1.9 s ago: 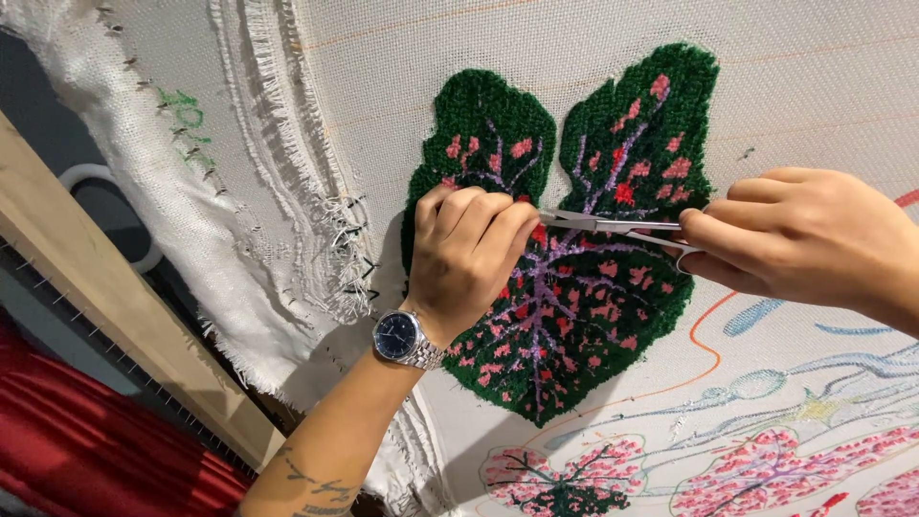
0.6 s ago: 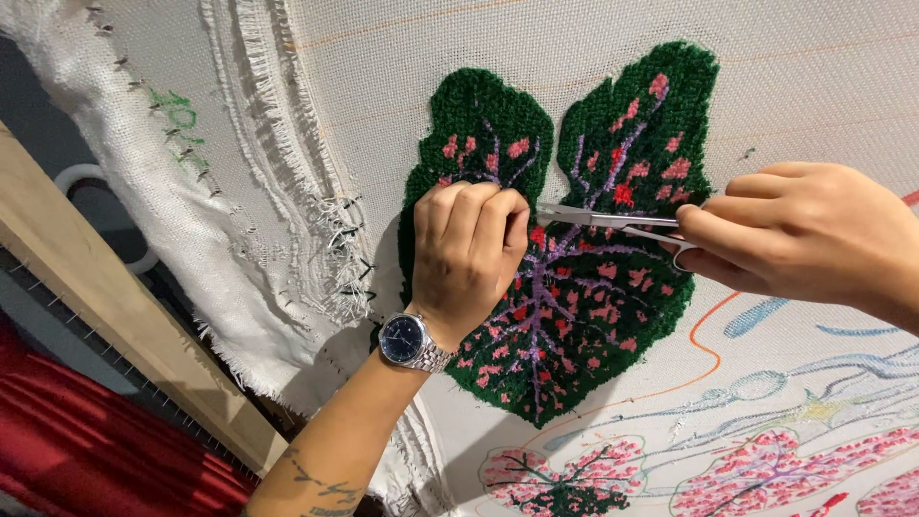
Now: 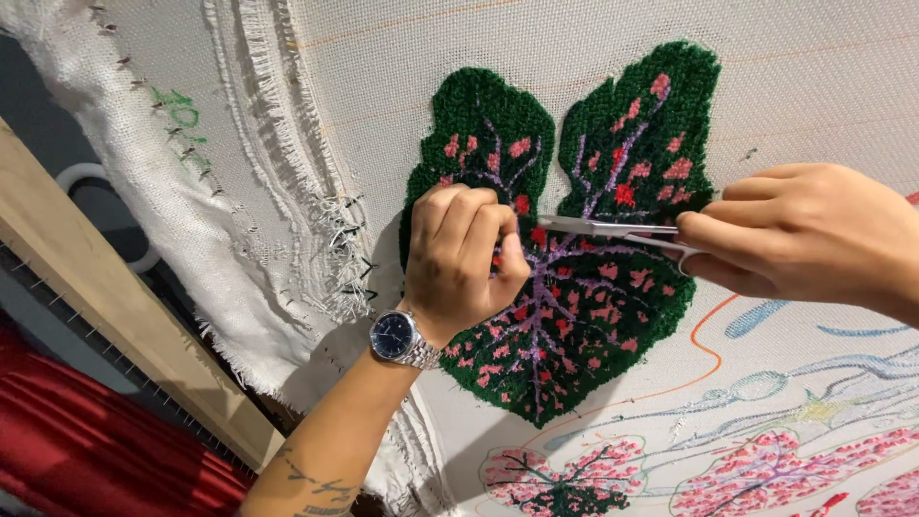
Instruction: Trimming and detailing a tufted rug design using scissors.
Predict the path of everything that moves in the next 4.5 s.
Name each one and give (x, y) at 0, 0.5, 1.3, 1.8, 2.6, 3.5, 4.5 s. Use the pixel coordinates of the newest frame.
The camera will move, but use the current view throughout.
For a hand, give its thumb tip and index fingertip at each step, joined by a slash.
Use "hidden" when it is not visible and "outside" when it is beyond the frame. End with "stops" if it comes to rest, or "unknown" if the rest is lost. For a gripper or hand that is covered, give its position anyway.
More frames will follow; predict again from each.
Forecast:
silver metal scissors: (619, 231) (613, 228) (611, 242) (587, 237) (590, 228) (579, 229) (581, 223)
left hand: (513, 234)/(509, 222) (529, 219)/(522, 207) (482, 248)/(480, 231) (498, 229)/(492, 213) (485, 231)/(472, 209) (477, 228)/(470, 204) (478, 216)/(471, 204)
right hand: (694, 259)/(686, 227) (685, 257)/(688, 227) (682, 268)/(684, 235) (653, 266)/(655, 228) (656, 267)/(658, 225) (648, 263)/(649, 228) (643, 261)/(660, 225)

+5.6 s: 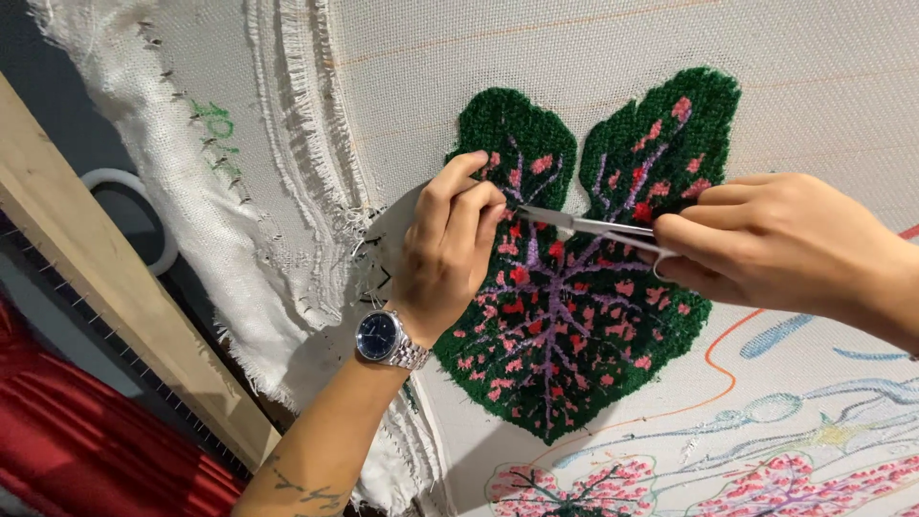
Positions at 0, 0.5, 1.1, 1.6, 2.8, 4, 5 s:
silver metal scissors: (599, 228) (592, 218) (586, 227) (586, 210) (585, 215) (582, 203) (578, 199)
left hand: (499, 204)/(494, 190) (509, 202)/(506, 186) (487, 205)/(486, 197) (502, 204)/(500, 190) (498, 205)/(493, 196) (487, 191)/(483, 187) (472, 192)/(465, 178)
right hand: (664, 268)/(681, 241) (657, 255)/(669, 226) (658, 259)/(659, 224) (652, 247)/(657, 215) (653, 251)/(651, 220) (656, 240)/(641, 209) (667, 235)/(645, 201)

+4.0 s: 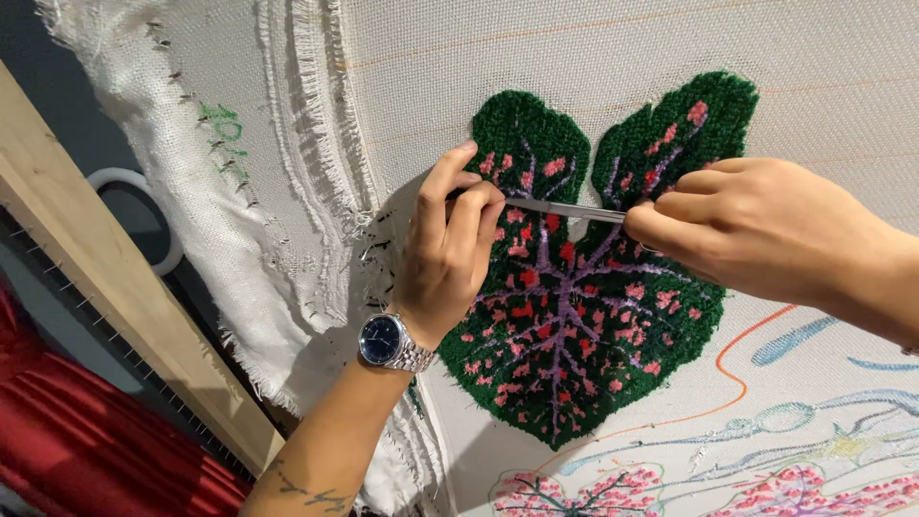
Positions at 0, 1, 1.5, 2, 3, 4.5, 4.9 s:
silver metal scissors: (590, 214) (586, 210) (579, 210) (585, 216) (584, 227) (575, 239) (571, 244)
left hand: (496, 201)/(492, 198) (480, 202)/(474, 188) (485, 203)/(478, 197) (484, 217)/(478, 189) (472, 216)/(477, 197) (496, 235)/(487, 224) (487, 238)/(477, 231)
right hand: (666, 252)/(650, 220) (677, 246)/(654, 212) (645, 249)/(645, 213) (667, 249)/(667, 217) (665, 255)/(671, 226) (649, 273)/(653, 243) (653, 270)/(639, 247)

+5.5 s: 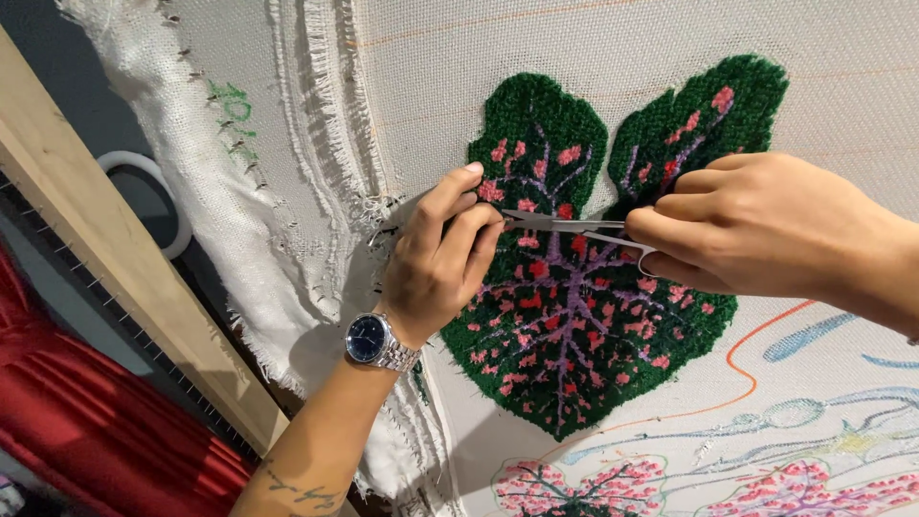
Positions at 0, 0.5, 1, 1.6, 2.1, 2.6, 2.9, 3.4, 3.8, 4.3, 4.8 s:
silver metal scissors: (580, 228) (590, 228) (580, 218) (594, 220) (577, 217) (578, 221) (564, 214) (573, 197) (562, 184) (569, 177) (564, 176)
left hand: (497, 223)/(491, 211) (496, 233)/(486, 212) (495, 207)/(489, 196) (502, 210)/(495, 193) (495, 217)/(482, 209) (481, 218)/(476, 204) (484, 212)/(475, 201) (469, 207)/(452, 191) (467, 177)/(458, 166) (477, 177)/(462, 161) (471, 170)/(465, 153)
right hand: (652, 267)/(658, 233) (671, 268)/(670, 223) (650, 255)/(663, 226) (672, 258)/(670, 219) (660, 251)/(654, 222) (650, 261)/(662, 224) (635, 248)/(633, 220) (641, 235)/(655, 200) (623, 225)/(632, 193) (638, 220)/(640, 184) (640, 215)/(633, 183)

